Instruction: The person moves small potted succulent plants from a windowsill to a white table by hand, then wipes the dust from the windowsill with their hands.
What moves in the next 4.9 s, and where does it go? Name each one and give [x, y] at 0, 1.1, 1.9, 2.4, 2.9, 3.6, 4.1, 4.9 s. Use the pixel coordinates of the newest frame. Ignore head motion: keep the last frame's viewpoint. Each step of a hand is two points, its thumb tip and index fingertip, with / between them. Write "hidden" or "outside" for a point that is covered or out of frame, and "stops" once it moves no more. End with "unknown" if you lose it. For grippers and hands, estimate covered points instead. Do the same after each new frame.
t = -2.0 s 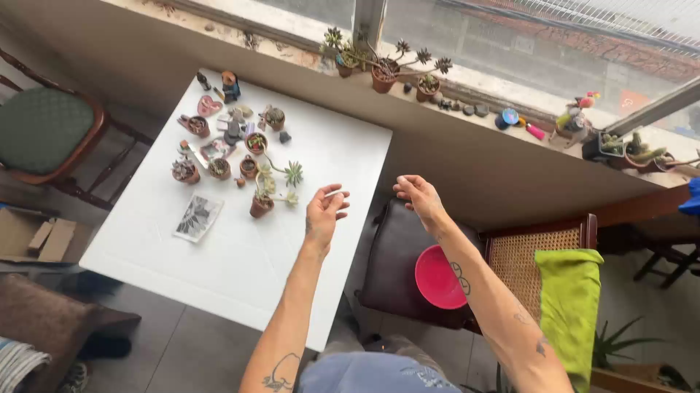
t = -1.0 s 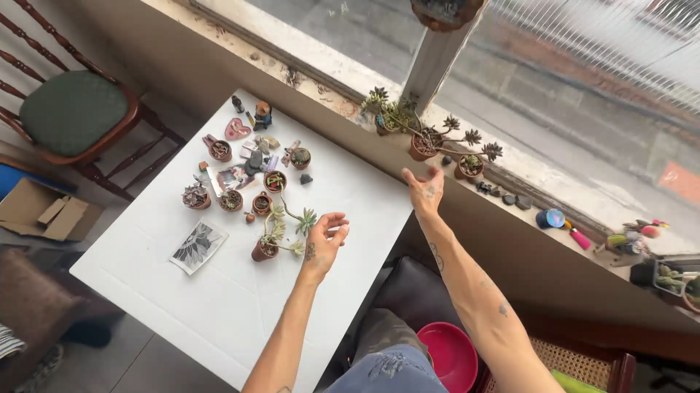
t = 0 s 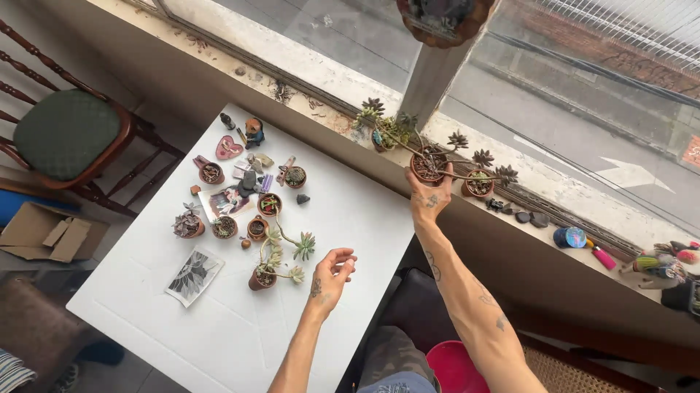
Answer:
long-branched dark succulent in terracotta pot: [429, 168] [378, 233] stops
bushy green succulent in pot with turquoise ornament: [387, 135] [387, 135] [387, 135] [384, 134] [374, 143] [335, 279] [328, 291] [333, 280]
left hand: [352, 262]/[353, 252] [341, 281]/[343, 272] [353, 262]/[356, 254] [339, 277]/[341, 268] [338, 279]/[339, 269] [307, 293]/[315, 285] [312, 294]/[310, 293] [324, 322]/[322, 317]
right hand: [406, 170]/[450, 162] [362, 239]/[393, 226] [381, 189]/[393, 187] [409, 137]/[370, 124] [359, 148]/[391, 144] [326, 297]/[352, 268] [322, 310]/[342, 283] [327, 298]/[344, 272]

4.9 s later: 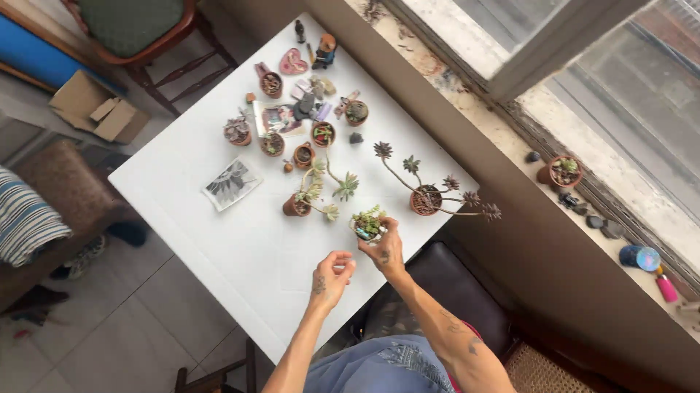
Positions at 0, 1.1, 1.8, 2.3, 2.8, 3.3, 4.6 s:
small succulent in terracotta pot: [561, 172] [560, 168] [386, 191] [372, 190] stops
small black pebble: [532, 157] [532, 157] [532, 157] [532, 157] [534, 153] [471, 175] [390, 211]
left hand: [353, 263]/[351, 257] [430, 242]/[428, 234] [386, 258]/[385, 250] [364, 263]/[363, 255] [396, 251]/[395, 243] [395, 248]/[395, 241] [468, 256]/[468, 251]
right hand: [358, 241]/[382, 221] [537, 176]/[575, 164] [381, 209]/[392, 174] [366, 207]/[377, 179] [509, 162]/[518, 156] [464, 183]/[471, 172] [554, 186]/[570, 190]

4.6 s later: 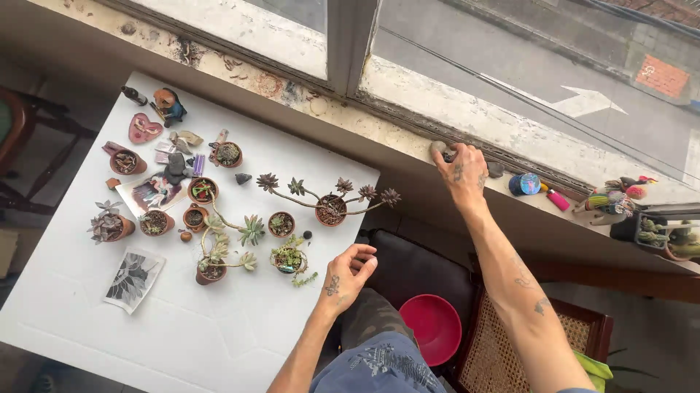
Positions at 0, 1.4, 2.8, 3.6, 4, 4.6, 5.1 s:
round beige stone: [439, 150] [263, 279] [257, 280] stops
small knobbly black ornament: [450, 156] [450, 156] [269, 296] stops
pointed gray-brown stone: [461, 164] [461, 164] [461, 164] [461, 164] [467, 164] [292, 309] [245, 297]
left hand: [374, 261]/[375, 253] [268, 278]/[261, 277] [257, 338]/[258, 330] [354, 257]/[357, 251] [367, 256]/[370, 252] [300, 315]/[293, 306] [249, 299]/[242, 298]
right hand: [434, 154]/[450, 151] [447, 184]/[454, 180] [268, 303]/[277, 296] [469, 177]/[483, 171] [454, 165]/[471, 161] [301, 315]/[298, 302] [349, 290]/[350, 277]

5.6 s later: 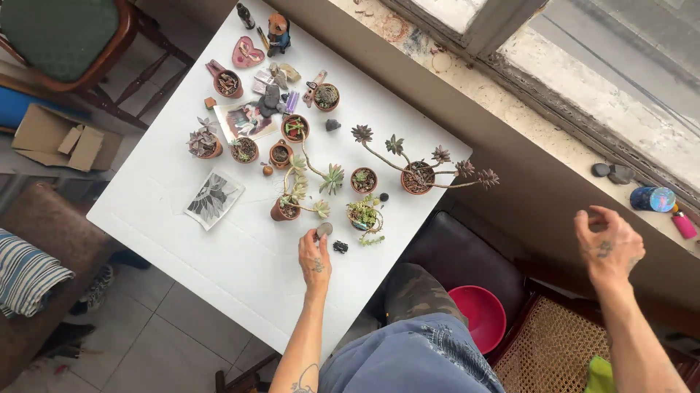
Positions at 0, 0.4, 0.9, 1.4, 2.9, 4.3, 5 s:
smooth dark oval stone: [600, 169] [600, 169] [600, 169] [588, 171] [473, 234] [304, 259] [302, 255]
left hand: [322, 236]/[316, 232] [331, 233]/[319, 227] [383, 227]/[374, 217] [484, 245]/[483, 240] [464, 237]/[461, 236] [304, 266]/[304, 265] [347, 257]/[345, 257]
right hand: [584, 213]/[590, 212] [591, 200]/[595, 202] [608, 203]/[618, 201] [578, 177]/[593, 168] [598, 181]/[630, 181] [322, 265]/[323, 257] [632, 188]/[673, 196]

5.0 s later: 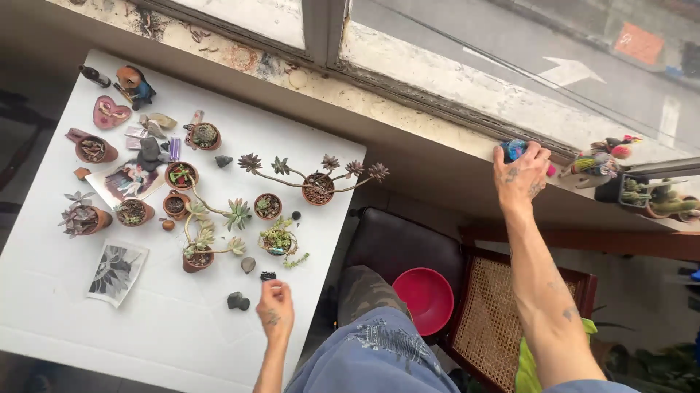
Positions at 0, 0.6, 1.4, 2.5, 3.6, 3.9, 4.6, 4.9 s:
round blue tin: [514, 150] [500, 161] [277, 291] [218, 282] stops
small yellow and black trinket: [531, 154] [531, 154] [531, 154] [531, 154] [423, 168] [288, 228] [250, 258] [236, 270]
left hand: [284, 286]/[282, 286] [332, 268]/[333, 269] [294, 290]/[281, 288] [235, 277]/[205, 296] [386, 205]/[380, 198] [280, 243]/[283, 235] [221, 302]/[220, 296] [220, 300]/[220, 296]
right hand: [501, 149]/[532, 147] [481, 162]/[504, 153] [289, 309]/[272, 284] [498, 163]/[505, 165] [413, 175]/[428, 167] [290, 233]/[297, 220] [231, 283]/[226, 275] [231, 284]/[227, 275]

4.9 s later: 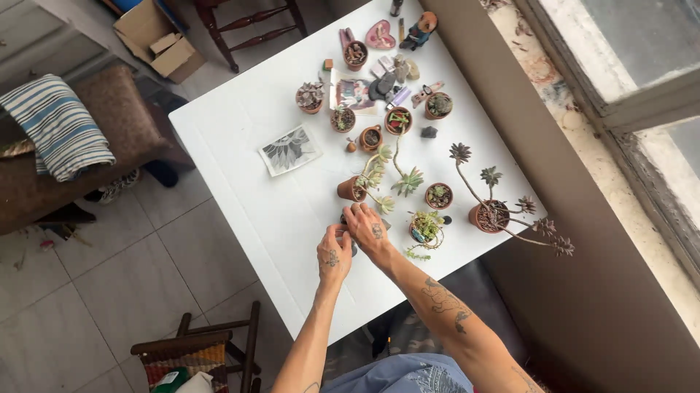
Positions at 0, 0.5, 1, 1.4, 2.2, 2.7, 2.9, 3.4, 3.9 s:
small yellow and black trinket: [380, 222] [347, 219] stops
pink lighter: outside outside outside [619, 290] [360, 210] [363, 216] stops
left hand: [346, 233]/[343, 229] [517, 256]/[518, 251] [642, 366]/[636, 362] [575, 298]/[569, 283] [345, 231]/[331, 216] [340, 241]/[334, 230] [342, 239]/[339, 231] [468, 263]/[470, 258] [609, 367]/[605, 360]
right hand: [346, 225]/[350, 216] [531, 259]/[545, 258] outside [614, 301]/[615, 298] [364, 210]/[366, 210] [366, 215]/[371, 219] [369, 215]/[371, 216] [504, 275]/[501, 277] outside

